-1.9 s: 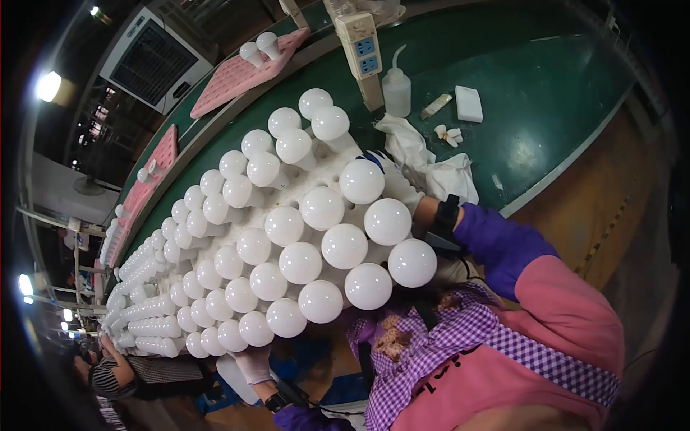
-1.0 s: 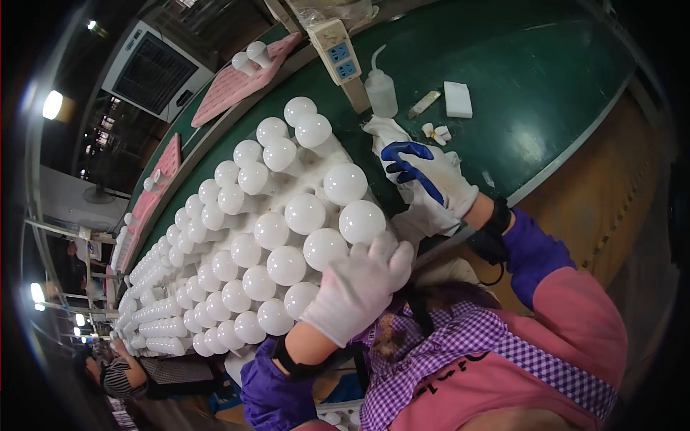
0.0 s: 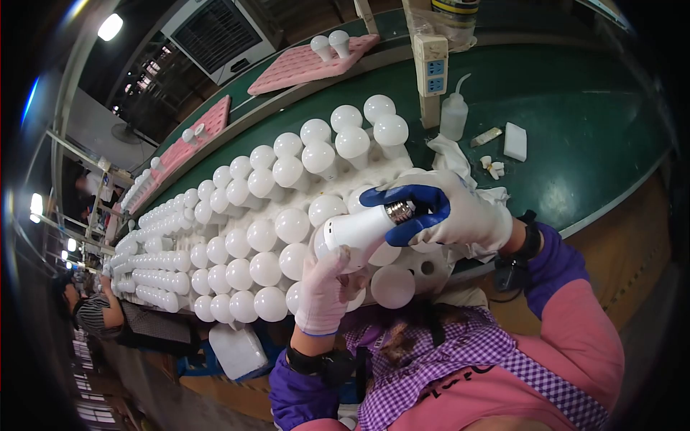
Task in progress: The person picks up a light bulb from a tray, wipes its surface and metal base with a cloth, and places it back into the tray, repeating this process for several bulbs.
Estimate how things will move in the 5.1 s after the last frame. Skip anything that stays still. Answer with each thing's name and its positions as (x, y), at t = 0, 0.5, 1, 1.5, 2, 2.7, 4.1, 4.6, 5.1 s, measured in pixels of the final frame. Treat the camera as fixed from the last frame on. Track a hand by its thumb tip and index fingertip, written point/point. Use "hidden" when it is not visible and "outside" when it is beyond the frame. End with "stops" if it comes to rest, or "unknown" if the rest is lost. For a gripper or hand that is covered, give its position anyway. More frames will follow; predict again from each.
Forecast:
white LED light bulb: (361, 230) (363, 240) (352, 240) (350, 241) (342, 253) (351, 246) (342, 171) (345, 116) (345, 116)
white LED light bulb: (392, 287) (392, 287) (392, 287) (392, 287) (392, 287) (392, 287) (392, 287) (394, 287) (369, 241)
left hand: (343, 253)/(338, 218) (318, 235)/(370, 227) (360, 272)/(326, 225) (376, 260)/(325, 220) (327, 235)/(328, 218) (371, 264)/(331, 218) (344, 234)/(344, 219) (391, 300)/(394, 263) (379, 267)/(338, 223)
right hand: (407, 247)/(374, 198) (374, 212)/(366, 188) (377, 254)/(357, 198) (371, 217)/(366, 203) (373, 252)/(364, 219) (389, 240)/(366, 200) (379, 150)/(365, 131) (394, 115)/(386, 94) (407, 218)/(386, 212)

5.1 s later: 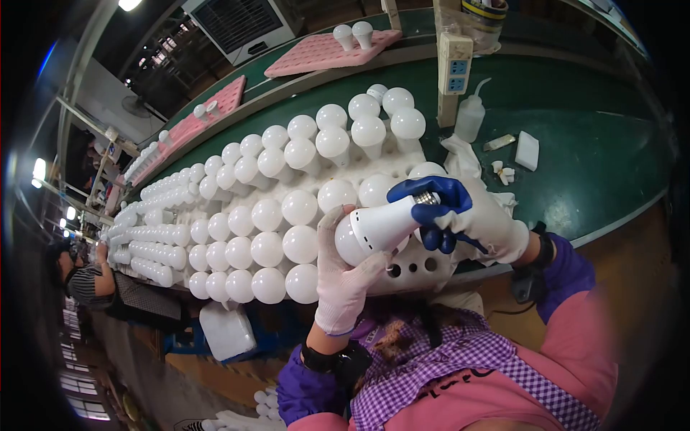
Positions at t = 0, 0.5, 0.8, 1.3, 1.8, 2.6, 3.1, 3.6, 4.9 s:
white LED light bulb: (379, 227) (382, 229) (386, 225) (394, 233) (401, 228) (399, 225) (396, 136) (376, 97) (376, 97)
white LED light bulb: (434, 224) (434, 224) (434, 224) (434, 224) (434, 224) (434, 224) (434, 224) hidden (411, 213)
left hand: (388, 254)/(349, 206) (340, 222)/(355, 202) (361, 242)/(357, 198) (344, 247)/(383, 224) (420, 269)/(365, 209) (420, 256)/(374, 202) (434, 242)/(379, 194) (439, 242)/(447, 214) (427, 243)/(391, 188)
right hand: (422, 206)/(400, 199) (410, 221)/(404, 206) (416, 204)/(409, 197) (426, 247)/(407, 193) (430, 227)/(414, 189) (448, 194)/(420, 188) (434, 109)/(421, 101) (424, 77)/(423, 63) (449, 201)/(442, 171)

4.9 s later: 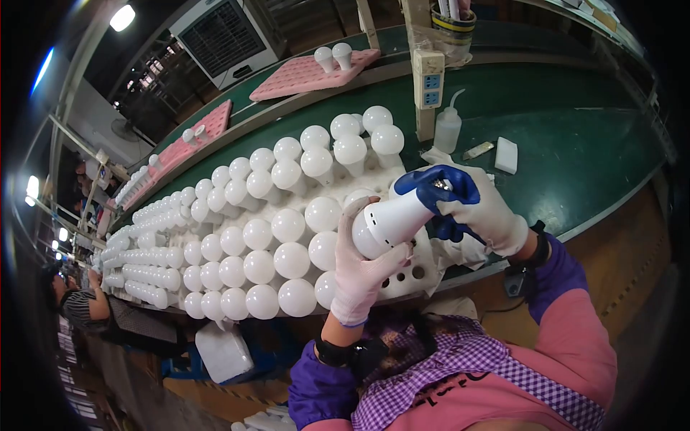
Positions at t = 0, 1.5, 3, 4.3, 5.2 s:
white LED light bulb: (392, 222) (430, 228) (455, 243) (467, 232) (467, 233)
small stained white sponge scrap: (484, 177) (484, 177) (484, 177) (478, 213) (477, 213)
left hand: (408, 248)/(372, 200) (415, 249)/(400, 199) (468, 255)/(447, 220) (483, 241)/(458, 215) (482, 242)/(457, 218)
right hand: (427, 207)/(419, 181) (455, 240)/(437, 204) (476, 247)/(461, 224) (490, 231)/(478, 214) (490, 233)/(479, 215)

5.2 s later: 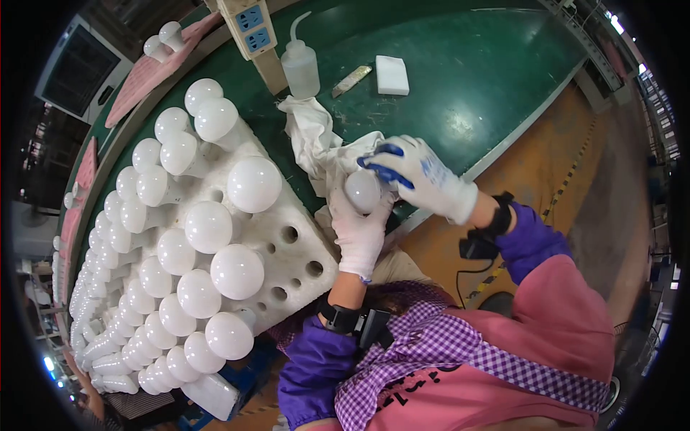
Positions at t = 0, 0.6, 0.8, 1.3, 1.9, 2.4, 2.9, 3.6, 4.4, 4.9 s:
white LED light bulb: (364, 191) (364, 191) (373, 190) (382, 192) (352, 224) (347, 227) (347, 228) (347, 230) (346, 233) (346, 237)
small stained white sponge scrap: (367, 166) (374, 188) (362, 122) (371, 121) stops
left hand: (388, 196)/(345, 176) (388, 196)/(346, 178) (388, 199)/(343, 177) (405, 211)/(351, 166) (343, 249)/(314, 194) (332, 252)/(308, 201) (331, 249)/(310, 200) (326, 249)/(305, 202) (329, 256)/(308, 206) (327, 254)/(307, 208)
right hand: (393, 187)/(369, 170) (396, 196)/(374, 183) (379, 137)/(367, 113) (422, 191)/(391, 161) (382, 257)/(365, 192) (371, 258)/(360, 196) (370, 260)/(359, 197) (371, 262)/(360, 201) (370, 267)/(359, 202) (370, 269)/(356, 206)

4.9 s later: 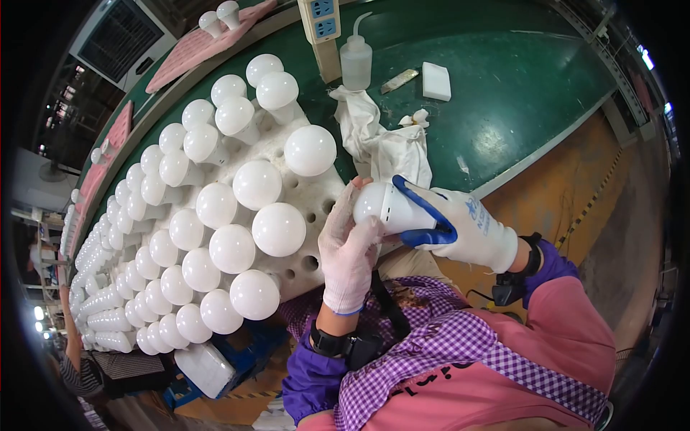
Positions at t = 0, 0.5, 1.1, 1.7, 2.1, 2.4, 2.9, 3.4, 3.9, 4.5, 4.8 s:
white LED light bulb: (390, 209) (390, 209) (392, 210) (393, 212) (400, 209) (407, 199) (441, 145) (437, 146) (420, 165) (407, 164) (427, 155)
white wiping cloth: (379, 143) (379, 143) (379, 143) (379, 143) (379, 143) (379, 143) (379, 143) (391, 152) (381, 142) (373, 142) (390, 149)
left hand: (372, 221)/(357, 180) (377, 224)/(360, 180) (375, 224)/(359, 180) (384, 237)/(364, 182) (387, 239)/(361, 187) (349, 208)/(376, 190) (390, 198)/(380, 158) (384, 181)/(379, 170) (388, 155)/(385, 144) (362, 149)/(365, 142) (411, 173)/(391, 140)
right hand: (408, 241)/(403, 183) (409, 239)/(405, 181) (411, 240)/(404, 183) (416, 240)/(409, 181) (434, 235)/(422, 167) (446, 216)/(431, 173) (486, 140)/(471, 132) (465, 156)/(454, 126) (449, 179)/(436, 142) (434, 161)/(422, 141) (452, 139)/(439, 146)

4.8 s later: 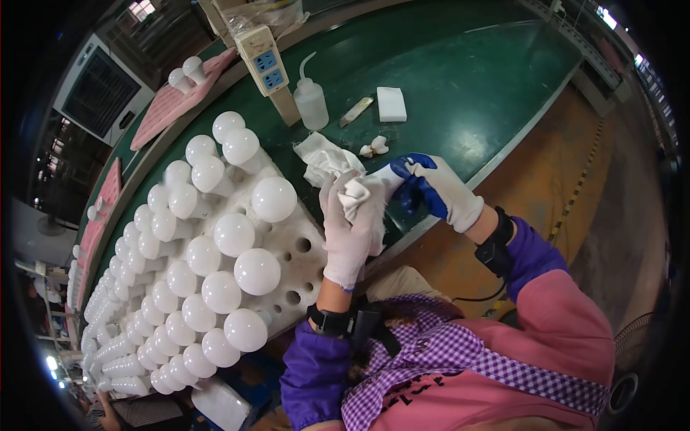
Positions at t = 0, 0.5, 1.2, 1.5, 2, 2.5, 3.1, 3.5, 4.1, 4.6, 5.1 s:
white LED light bulb: (381, 182) (379, 179) (369, 214) (372, 217) (326, 282) (323, 283) (315, 289) (314, 289) (318, 296) (310, 295) (318, 297)
white wiping cloth: (345, 183) (339, 170) (332, 193) stops
small stained white sponge scrap: (374, 147) (374, 147) (374, 147) (370, 150) (365, 138) (351, 171) hidden hidden (296, 276) (313, 226) (330, 177)
left hand: (368, 202)/(345, 175) (384, 220)/(332, 177) (380, 232)/(339, 199) (381, 239)/(338, 202) (343, 298)/(293, 267) (339, 300)/(292, 271) (339, 300)/(295, 270) (338, 302)/(300, 271) (337, 315)/(294, 275) (330, 311)/(296, 275) (326, 325)/(295, 274)
right hand: (401, 162)/(392, 171) (416, 149)/(406, 154) (408, 146)/(401, 121) (375, 156)/(367, 137) (375, 144)/(371, 127) (355, 185)/(335, 157) (331, 284)/(303, 284) (324, 288)/(303, 282) (314, 279)/(294, 263) (311, 289)/(295, 273) (343, 184)/(328, 162)

